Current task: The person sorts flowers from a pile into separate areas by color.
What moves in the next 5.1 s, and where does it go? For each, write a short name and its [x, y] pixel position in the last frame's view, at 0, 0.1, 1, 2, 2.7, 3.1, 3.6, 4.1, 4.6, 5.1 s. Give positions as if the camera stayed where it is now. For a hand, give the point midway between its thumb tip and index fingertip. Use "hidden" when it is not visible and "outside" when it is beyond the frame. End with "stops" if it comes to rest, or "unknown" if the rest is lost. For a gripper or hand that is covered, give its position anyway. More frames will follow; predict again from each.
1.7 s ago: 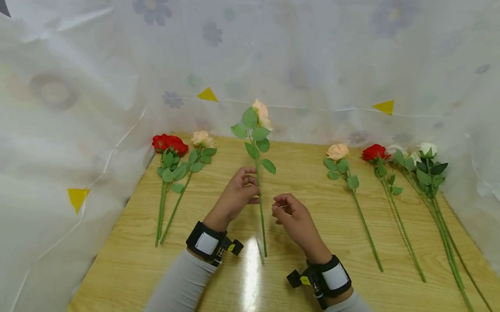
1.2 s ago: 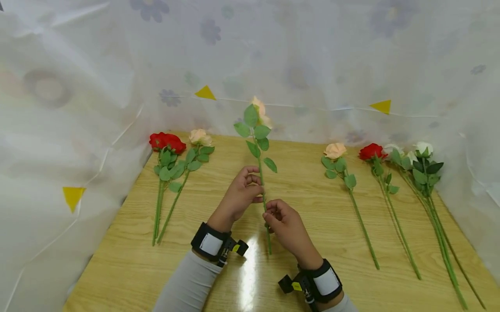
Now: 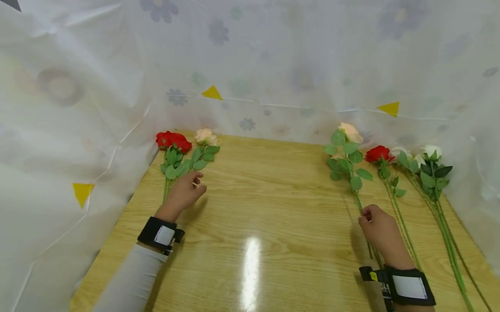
small peach rose: [191, 171] [191, 171] [194, 173] [207, 177] [218, 171] [235, 164] [251, 168] [258, 174] [264, 173] [330, 176]
left hand: [208, 181] [198, 181] [188, 186] [196, 188] [216, 180] [234, 177] [252, 183] [262, 190] [265, 191] [210, 184]
right hand: [363, 215] [372, 218] [365, 227] [370, 224] [374, 218] [354, 206] [298, 212] [265, 222] [273, 221] [337, 210]

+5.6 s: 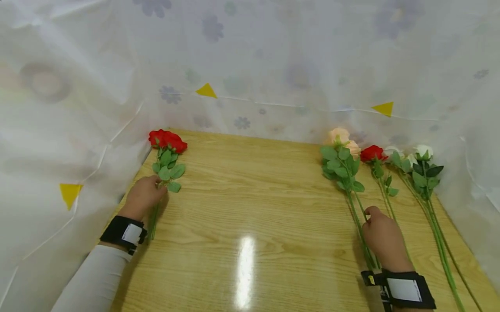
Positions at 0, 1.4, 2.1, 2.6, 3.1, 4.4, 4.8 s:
small peach rose: [351, 183] [324, 189] stops
red rose: [159, 173] [162, 172] [169, 163] [200, 164] [228, 170] [250, 175] [251, 176]
left hand: [164, 185] [157, 186] [167, 173] [202, 181] [229, 184] [256, 190] [258, 193]
right hand: [368, 217] [359, 221] [357, 216] [345, 213] [306, 216] [259, 229] [261, 230]

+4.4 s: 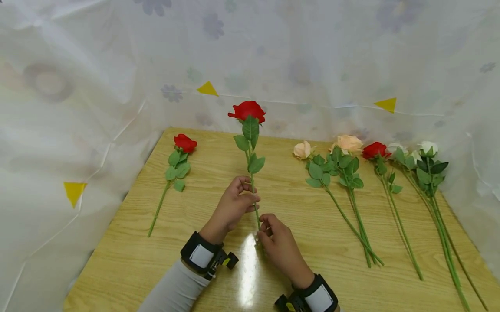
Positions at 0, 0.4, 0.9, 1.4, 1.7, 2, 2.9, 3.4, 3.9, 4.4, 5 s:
red rose: [251, 172] [252, 174] [301, 170] [392, 178] [397, 185] [386, 190] [381, 189] stops
red rose: [170, 178] [170, 178] [170, 178] [170, 178] [170, 178] [170, 178] [169, 179] [172, 176] [199, 164] [238, 163] [254, 165]
left hand: [257, 188] [259, 191] [233, 188] [178, 186] [172, 188] [171, 194] [168, 189] [172, 184] [202, 170] [242, 168] [260, 167]
right hand: [260, 226] [262, 228] [307, 218] [404, 221] [413, 224] [407, 230] [406, 229] [406, 226] [385, 205] [305, 199] [261, 205]

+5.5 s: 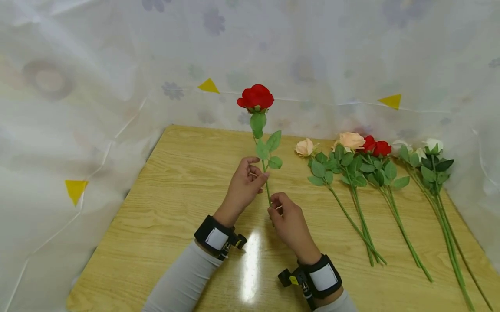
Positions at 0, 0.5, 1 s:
red rose: [264, 166] [348, 175] hidden
left hand: [267, 167] [229, 179] [194, 190]
right hand: [271, 205] [348, 210] unknown

